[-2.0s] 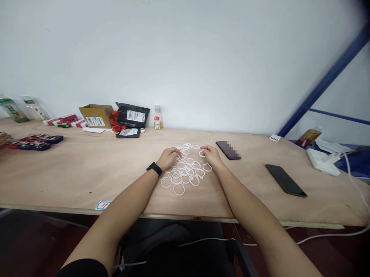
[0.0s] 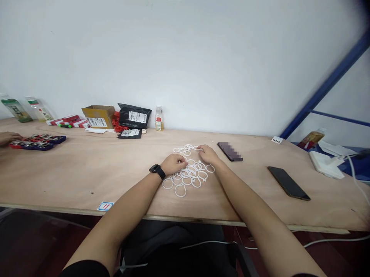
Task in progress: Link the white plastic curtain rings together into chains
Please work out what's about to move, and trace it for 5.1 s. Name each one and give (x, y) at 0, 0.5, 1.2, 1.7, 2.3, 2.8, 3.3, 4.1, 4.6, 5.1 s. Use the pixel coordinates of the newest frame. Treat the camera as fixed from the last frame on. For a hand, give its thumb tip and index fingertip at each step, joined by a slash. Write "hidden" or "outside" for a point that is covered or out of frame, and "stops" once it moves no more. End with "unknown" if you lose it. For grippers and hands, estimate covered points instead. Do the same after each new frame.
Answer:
white plastic curtain ring: (197, 148) (192, 148) (186, 151) (190, 155) (199, 151) (197, 148) (198, 149) (198, 152) (190, 160) hidden
left hand: (187, 163)/(184, 166) (185, 160)/(183, 165) (187, 159)/(187, 147) (183, 153)/(182, 154) (176, 148)/(177, 144) (175, 150)/(177, 149) (171, 150)/(176, 152) (180, 153)/(180, 152) (177, 155)/(176, 152) (173, 153)/(174, 153)
right hand: (201, 151)/(196, 149) (197, 152)/(193, 145) (186, 150)/(188, 151) (189, 150)/(192, 151) (199, 144)/(200, 146) (199, 144)/(198, 143) (201, 148)/(198, 144) (200, 150)/(195, 148) (192, 160)/(188, 158) (189, 157)/(187, 155)

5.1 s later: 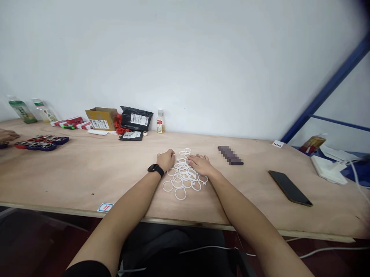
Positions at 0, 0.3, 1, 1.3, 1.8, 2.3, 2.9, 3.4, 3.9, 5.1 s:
white plastic curtain ring: hidden (198, 158) (204, 155) (203, 155) (205, 151) (206, 153) (201, 151) (190, 159) hidden hidden
left hand: (173, 155)/(175, 155) (173, 155)/(175, 153) (174, 153)/(175, 154) (173, 151)/(175, 151) (172, 152)/(174, 150) (172, 153)/(176, 152) (173, 153)/(178, 156) (173, 153)/(178, 154) (170, 152)/(176, 153) (187, 161)/(190, 156)
right hand: (189, 160)/(187, 158) (199, 157)/(197, 153) (206, 155)/(206, 156) (203, 149)/(206, 152) (206, 148)/(207, 147) (209, 150)/(207, 148) (206, 152)/(204, 152) (193, 160)/(187, 159) (195, 156)/(187, 152) (187, 159)/(186, 161)

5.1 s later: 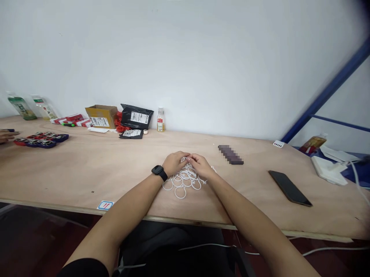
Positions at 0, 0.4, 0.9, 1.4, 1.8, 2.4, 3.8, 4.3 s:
left hand: (188, 160)/(191, 154) (182, 154)/(183, 151) (176, 151)/(180, 149) (176, 153)/(181, 150) (176, 152)/(181, 151) (178, 155)/(181, 150) (190, 164)/(187, 159) (186, 161)/(187, 158)
right hand: (187, 158)/(186, 160) (193, 155)/(191, 152) (196, 154)/(194, 153) (197, 155)/(192, 152) (203, 155)/(197, 154) (194, 160)/(189, 157) (188, 166)/(185, 161) (192, 159)/(190, 156)

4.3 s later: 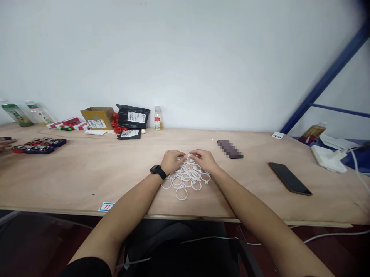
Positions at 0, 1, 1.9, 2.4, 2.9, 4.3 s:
white plastic curtain ring: (188, 156) (188, 156) (188, 155) (190, 154) (201, 151) hidden
right hand: (191, 156)/(189, 153) (189, 156)/(188, 155) (189, 156)/(189, 154) (189, 156)/(189, 157) (203, 152)/(200, 149) (189, 155)/(188, 156)

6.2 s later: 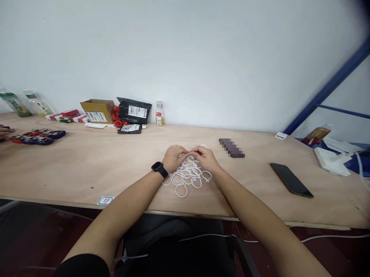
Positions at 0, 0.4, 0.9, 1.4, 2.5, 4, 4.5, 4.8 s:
white plastic curtain ring: (190, 154) (199, 149) (197, 149) hidden hidden hidden hidden hidden
right hand: (191, 152)/(189, 153) (199, 150)/(196, 148) (196, 161)/(193, 162) (194, 155)/(191, 155) (191, 153)/(190, 153) (195, 153)/(194, 152) (190, 154)/(189, 153) (191, 154)/(190, 155)

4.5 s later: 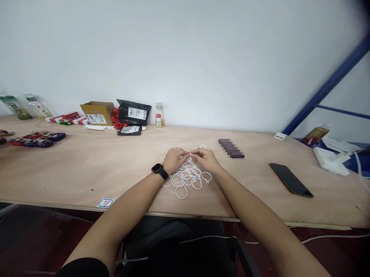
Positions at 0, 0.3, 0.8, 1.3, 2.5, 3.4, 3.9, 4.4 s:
white plastic curtain ring: (190, 157) (190, 157) (196, 152) (196, 150) hidden hidden hidden hidden
white plastic curtain ring: hidden hidden hidden hidden hidden (190, 153) (190, 155) (196, 147)
right hand: (190, 155)/(189, 154) (191, 155)/(190, 156) (196, 156)/(192, 154) (190, 162)/(185, 162) (196, 150)/(193, 149) (194, 153)/(191, 151) (191, 155)/(189, 154) (198, 149)/(195, 148)

